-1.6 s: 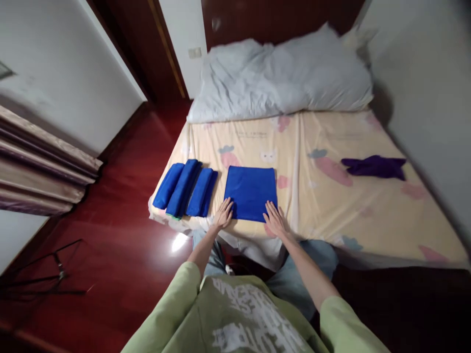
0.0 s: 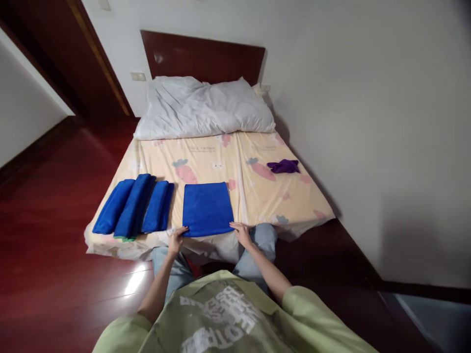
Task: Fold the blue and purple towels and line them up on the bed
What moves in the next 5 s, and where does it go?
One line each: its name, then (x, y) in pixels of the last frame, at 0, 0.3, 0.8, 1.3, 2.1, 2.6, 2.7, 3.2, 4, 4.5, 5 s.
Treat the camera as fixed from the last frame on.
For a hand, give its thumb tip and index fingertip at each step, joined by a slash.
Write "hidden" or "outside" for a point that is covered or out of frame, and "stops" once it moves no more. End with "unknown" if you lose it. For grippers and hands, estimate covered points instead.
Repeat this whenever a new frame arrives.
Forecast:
left hand: (183, 237)/(190, 230) (185, 228)/(187, 226) (184, 222)/(185, 223) (184, 218)/(184, 219) (184, 218)/(183, 219) (184, 217)/(183, 220) (184, 217)/(184, 220) (185, 217)/(183, 218) (185, 229)/(190, 220) (185, 225)/(191, 219) (180, 239)/(187, 229)
right hand: (236, 231)/(228, 226) (235, 224)/(231, 222) (233, 216)/(234, 219) (233, 212)/(232, 215) (233, 212)/(233, 213) (232, 212)/(233, 214) (232, 212)/(233, 214) (232, 212)/(234, 211) (232, 224)/(226, 215) (232, 220)/(224, 215) (235, 234)/(224, 226)

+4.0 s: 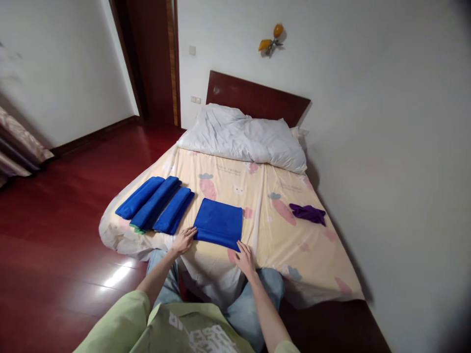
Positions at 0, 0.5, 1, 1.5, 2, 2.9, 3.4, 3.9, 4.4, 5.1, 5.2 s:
blue towel: (219, 224) (218, 222) (215, 232) (216, 228) (216, 229) (216, 229) (216, 230) (216, 229) (216, 229) (215, 233) (215, 233)
left hand: (191, 239)/(198, 231) (193, 236)/(200, 231) (184, 247)/(193, 239) (192, 235)/(192, 234) (191, 231)/(190, 234) (192, 230)/(191, 232) (191, 233)/(193, 233) (191, 241)/(195, 231) (188, 235)/(194, 231) (190, 230)/(190, 234) (190, 230)/(190, 234)
right hand: (238, 253)/(235, 241) (239, 248)/(233, 240) (238, 265)/(230, 251) (238, 253)/(236, 249) (238, 244)/(237, 249) (238, 244)/(237, 248) (238, 248)/(233, 246) (236, 257)/(234, 244) (241, 253)/(236, 242) (239, 244)/(239, 249) (239, 243)/(239, 250)

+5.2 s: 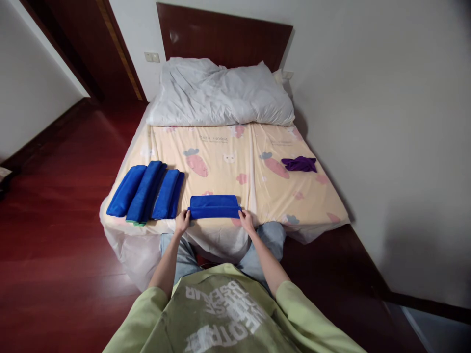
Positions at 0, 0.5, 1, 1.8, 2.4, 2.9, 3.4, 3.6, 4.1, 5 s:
blue towel: (214, 207) (215, 207) (214, 206) (214, 207) (215, 205) (214, 209) (214, 210) (214, 210) (214, 210) (203, 203)
left hand: (189, 211)/(190, 214) (190, 211)/(190, 215) (191, 211)/(190, 213) (190, 214)/(194, 211) (191, 214)/(193, 209) (189, 210)/(190, 213) (189, 208)/(190, 213) (189, 208)/(188, 209) (192, 211)/(194, 209) (175, 224)/(180, 218)
right hand: (239, 210)/(240, 215) (239, 210)/(240, 215) (238, 211)/(239, 213) (240, 214)/(234, 211) (240, 213)/(237, 208) (240, 207)/(240, 212) (238, 206)/(238, 211) (238, 206)/(239, 210) (236, 212)/(230, 209) (221, 186)/(215, 186)

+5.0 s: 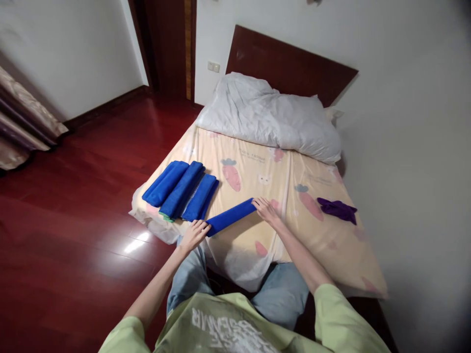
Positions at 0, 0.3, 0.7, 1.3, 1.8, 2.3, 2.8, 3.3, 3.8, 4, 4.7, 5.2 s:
blue towel: (230, 216) (199, 198) (190, 194) (189, 190) stops
purple towel: (338, 210) (338, 210) (338, 210) (338, 210) (338, 210) (338, 210) (338, 210) (338, 210) (340, 206) (340, 207) (283, 216) (254, 241)
left hand: (205, 231)/(211, 227) (179, 222)/(185, 216) (177, 218)/(183, 209) (178, 221)/(184, 210) (218, 289)/(220, 291) (265, 236)/(267, 235) (265, 227)/(266, 225) stops
right hand: (258, 206)/(250, 204) (221, 178)/(216, 179) (205, 172)/(201, 173) (212, 178)/(203, 171) (295, 249)/(292, 242) (303, 263)/(296, 259) (304, 264)/(299, 255) unknown

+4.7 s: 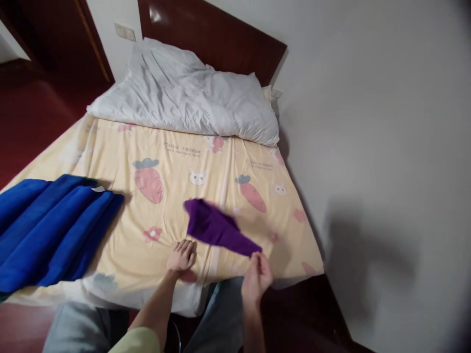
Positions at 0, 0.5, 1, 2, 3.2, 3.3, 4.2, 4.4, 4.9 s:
purple towel: (215, 227) (153, 295) (140, 305) (139, 314) (173, 289) (178, 284) (215, 265) (223, 266) (210, 214)
right hand: (254, 254)/(255, 250) (191, 310)/(194, 296) outside (163, 340)/(161, 336) (383, 318)/(378, 304) (398, 318)/(394, 306) (470, 315)/(458, 308) (447, 292)/(441, 288) (349, 206)/(357, 215)

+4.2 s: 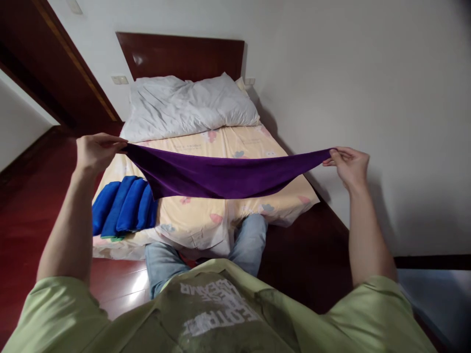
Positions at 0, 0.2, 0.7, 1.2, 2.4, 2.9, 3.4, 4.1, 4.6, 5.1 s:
purple towel: (221, 177) (226, 180) (215, 165) (214, 169) (215, 203) (216, 202) (214, 193) stops
left hand: (128, 141)/(125, 140) (136, 145)/(132, 147) (143, 133)/(139, 134) (155, 194)/(160, 194) (171, 185)/(175, 185) (166, 181)/(167, 182) (177, 176)/(176, 173) (175, 216)/(171, 210) (170, 220)/(168, 218) unknown
right hand: (327, 148)/(329, 150) (322, 145)/(325, 147) (290, 133)/(294, 135) (285, 172)/(290, 173) unknown

